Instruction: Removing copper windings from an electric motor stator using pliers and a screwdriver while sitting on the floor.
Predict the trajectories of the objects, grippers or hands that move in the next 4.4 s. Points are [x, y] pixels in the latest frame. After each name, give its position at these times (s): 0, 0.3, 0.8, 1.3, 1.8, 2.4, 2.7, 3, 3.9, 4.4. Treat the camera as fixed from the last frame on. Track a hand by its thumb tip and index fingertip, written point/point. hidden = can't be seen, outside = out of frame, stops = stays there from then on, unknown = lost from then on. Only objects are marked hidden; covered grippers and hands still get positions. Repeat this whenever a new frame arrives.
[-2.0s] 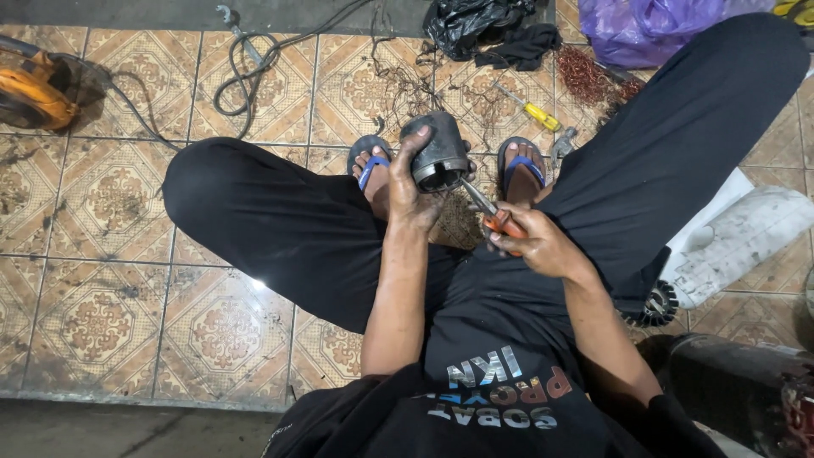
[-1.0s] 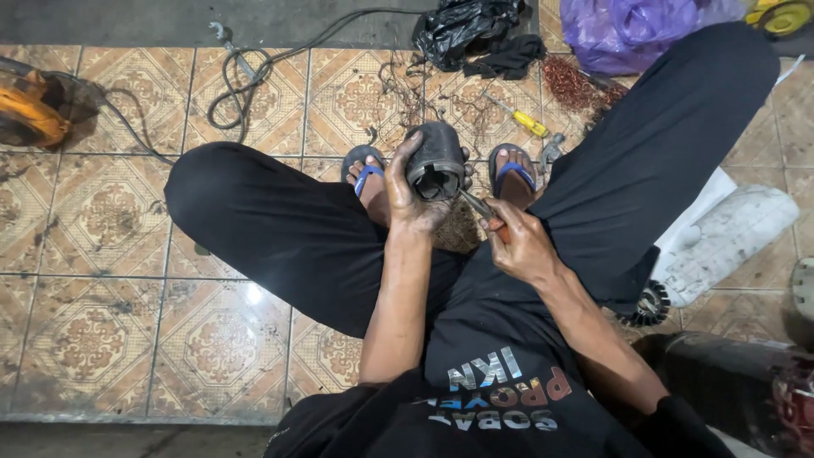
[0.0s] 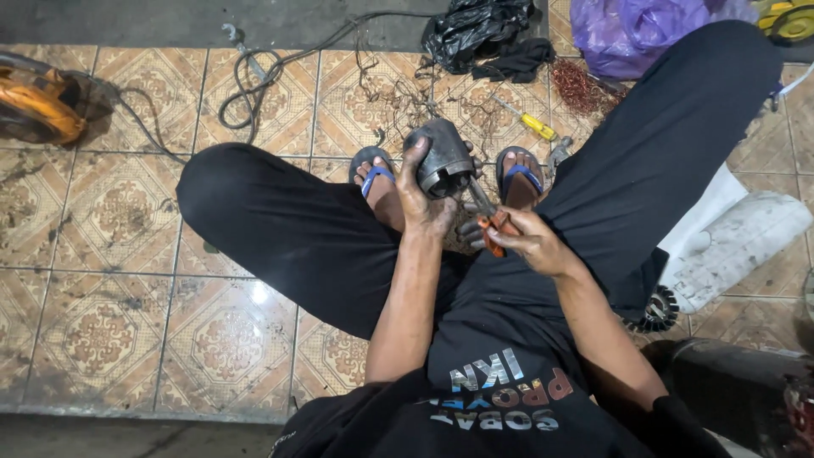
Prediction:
dark cylindrical motor stator: [440, 158] [446, 156] [451, 156] [444, 152] [435, 153] [432, 159] [430, 161] [432, 162] [444, 155] [463, 159]
orange-handled needle-nose pliers: [490, 219] [493, 217] [489, 212] [480, 215] [501, 229] [500, 191] [502, 176] [499, 175] [483, 203] [525, 148]
long strand of copper winding wire: hidden hidden hidden hidden hidden hidden hidden hidden [436, 111] [470, 130]
left hand: [420, 143]/[440, 138] [433, 144]/[448, 135] [433, 131]/[449, 141] [415, 128]/[428, 135] [411, 128]/[432, 138] [400, 131]/[436, 139] [396, 138]/[428, 145] [398, 137]/[432, 146] [464, 140]/[426, 132] [510, 168]/[449, 129]
right hand: [478, 231]/[499, 241] [485, 229]/[502, 231] [481, 219]/[488, 203] [475, 229]/[478, 210] [496, 255]/[488, 241] [525, 219]/[510, 157] [517, 184]/[494, 145] [508, 180]/[488, 143] [485, 229]/[477, 201] [573, 198]/[543, 105]

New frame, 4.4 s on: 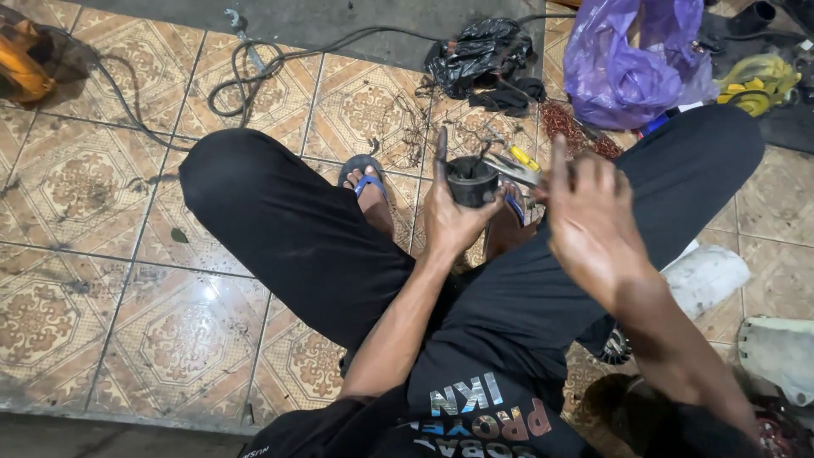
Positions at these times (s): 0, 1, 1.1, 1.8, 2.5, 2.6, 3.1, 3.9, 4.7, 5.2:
dark cylindrical motor stator: [471, 182] [475, 183] [477, 183] [487, 180] [491, 184] [489, 185] [443, 173] [441, 179] [444, 180] [470, 192]
orange-handled needle-nose pliers: [534, 181] [506, 174] [506, 176] [555, 169] [624, 250] [625, 264] [562, 255] [495, 246] [482, 235] [497, 243]
long strand of copper winding wire: [481, 155] hidden hidden [506, 144] [637, 178] [639, 171] hidden hidden hidden hidden
left hand: [516, 197]/[460, 151] [510, 202]/[460, 156] [507, 207]/[460, 160] [513, 198]/[442, 138] [524, 198]/[486, 156] [522, 196]/[490, 161] [456, 164]/[431, 154] [427, 152]/[438, 161] [440, 159]/[443, 162] [506, 216]/[464, 187]
right hand: [572, 233]/[556, 143] [523, 189]/[517, 136] [520, 190]/[517, 142] [535, 194]/[535, 140] [605, 283]/[611, 209] [599, 281]/[594, 217] [563, 286]/[551, 226] [487, 264]/[495, 237] [495, 223]/[478, 220] [500, 235]/[484, 223]

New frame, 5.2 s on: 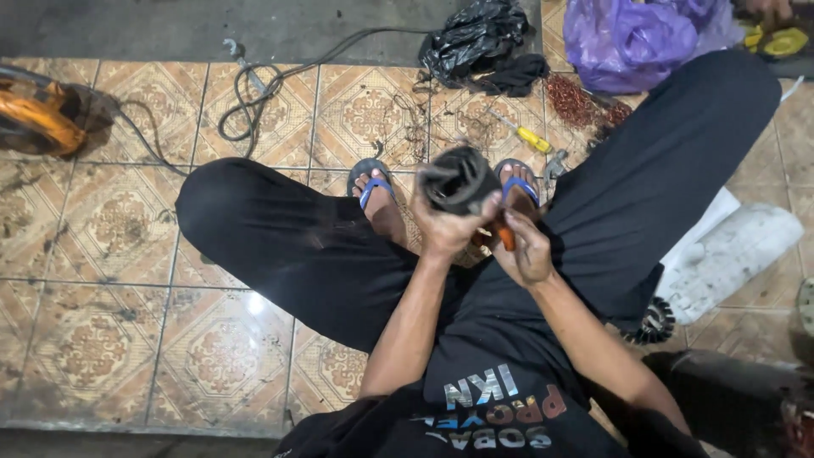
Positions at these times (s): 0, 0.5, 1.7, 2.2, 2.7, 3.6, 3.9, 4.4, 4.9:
dark cylindrical motor stator: [460, 182] [473, 200] [433, 172] [434, 178] [438, 180] [453, 174] [458, 175] [445, 174] [473, 175]
orange-handled needle-nose pliers: [501, 229] [506, 240] [486, 236] [516, 239] [496, 208] [498, 213] [487, 207] [551, 225] [510, 170]
long strand of copper winding wire: hidden [350, 266] hidden hidden hidden hidden hidden [442, 138] hidden
left hand: [500, 201]/[454, 177] [494, 217]/[472, 186] [407, 147]/[430, 155] [408, 153]/[433, 162] [413, 153]/[436, 163] [439, 150]/[454, 159] [456, 151]/[459, 160] [473, 170]/[423, 145] [502, 190]/[436, 146]
right hand: [503, 221]/[485, 210] [512, 235]/[498, 217] [478, 253]/[487, 236] [509, 255]/[512, 255] [504, 232]/[517, 215] [502, 224]/[508, 232] [492, 189]/[494, 204] [565, 240]/[548, 236] [513, 186]/[525, 175]

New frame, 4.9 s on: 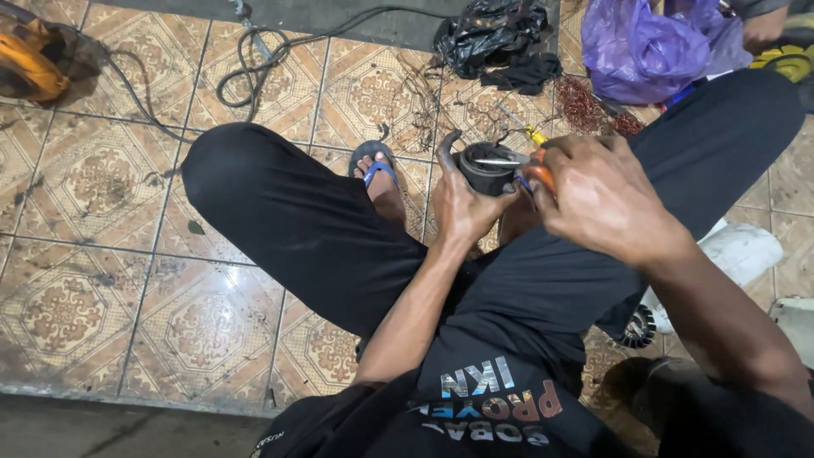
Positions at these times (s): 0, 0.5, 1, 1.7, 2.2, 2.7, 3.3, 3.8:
dark cylindrical motor stator: [490, 169] [492, 170] [492, 171] [495, 167] [508, 165] [494, 183] [463, 164] [461, 164]
orange-handled needle-nose pliers: [532, 168] [537, 161] [537, 164] [554, 178] [571, 190] [558, 191] [554, 224] [511, 215]
long strand of copper winding wire: hidden hidden hidden [500, 128] [529, 100] [633, 145] hidden hidden
left hand: [518, 187]/[454, 135] [521, 193]/[463, 133] [521, 194]/[466, 132] [519, 195]/[470, 124] [531, 193]/[485, 117] [523, 206]/[484, 143] [456, 154]/[458, 145] [435, 135]/[474, 149]
right hand: [534, 184]/[545, 174] [544, 176]/[562, 179] [552, 187]/[545, 162] [564, 185]/[559, 191] [596, 184]/[583, 200] [563, 202]/[561, 202] [580, 229]/[558, 234] [514, 225]/[520, 230]

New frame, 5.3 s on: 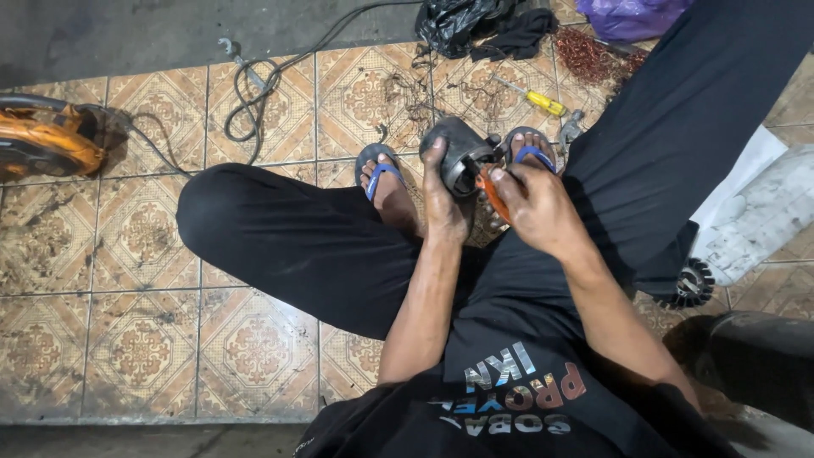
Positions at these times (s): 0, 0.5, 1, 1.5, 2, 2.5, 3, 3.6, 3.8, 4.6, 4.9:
dark cylindrical motor stator: [455, 155] [444, 155] [481, 155] [497, 158] [476, 149] [463, 153] [449, 152] [442, 156] stops
orange-handled needle-nose pliers: [488, 186] [552, 210] [533, 155] [573, 116] [618, 139] [558, 231] [544, 215] [498, 222] [499, 207] [483, 185] [480, 184]
long strand of copper winding wire: hidden [428, 110] hidden hidden hidden outside hidden hidden hidden hidden hidden
left hand: [447, 132]/[469, 133] [470, 150]/[424, 133] [513, 172]/[453, 120] [529, 179]/[463, 121] [513, 160]/[465, 118] [497, 160]/[458, 134] [455, 146]/[437, 133] [413, 131]/[438, 133] stops
right hand: [495, 174]/[500, 197] [572, 215]/[553, 223] [542, 180]/[554, 172] [598, 113]/[569, 125] [651, 135]/[619, 153] [574, 252]/[556, 248] [585, 217]/[533, 222] [514, 214]/[505, 225] [513, 193]/[511, 211] [495, 165]/[492, 173] [479, 152]/[476, 175]

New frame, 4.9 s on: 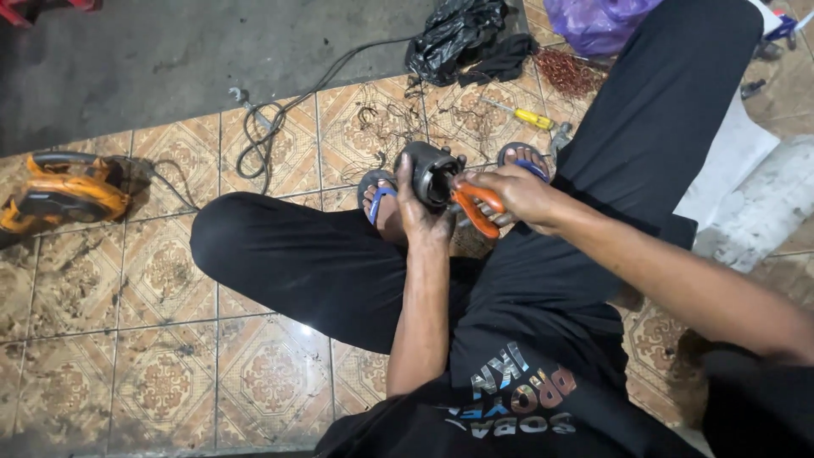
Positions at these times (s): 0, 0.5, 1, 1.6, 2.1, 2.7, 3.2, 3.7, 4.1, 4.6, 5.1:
dark cylindrical motor stator: [430, 174] [432, 174] [430, 174] [430, 181] [426, 175] [442, 174] [441, 169] [426, 172] [443, 171] [460, 173] [475, 167]
orange-handled needle-nose pliers: [468, 198] [467, 198] [456, 198] [459, 219] [498, 203] [482, 202] [480, 199] [506, 230] [533, 167] [508, 156] [535, 163]
long strand of copper winding wire: hidden hidden hidden hidden hidden hidden [424, 126] [410, 135] [441, 131] hidden hidden
left hand: [403, 160]/[430, 157] [406, 153]/[436, 154] [406, 155]/[431, 158] [401, 153]/[426, 159] [403, 154]/[426, 161] [430, 154]/[433, 159] [455, 150]/[436, 146] [460, 165]/[406, 147] [474, 177]/[419, 143] [489, 188]/[434, 141] [507, 184]/[453, 142]
right hand: [462, 169]/[464, 190] [456, 166]/[464, 193] [454, 193]/[463, 216] [456, 229]/[470, 244] [499, 226]/[511, 218] [486, 202]/[496, 223] [483, 179]/[492, 193] [499, 236]/[527, 252] [544, 204]/[540, 169] [519, 186]/[521, 153] [550, 163]/[529, 164]

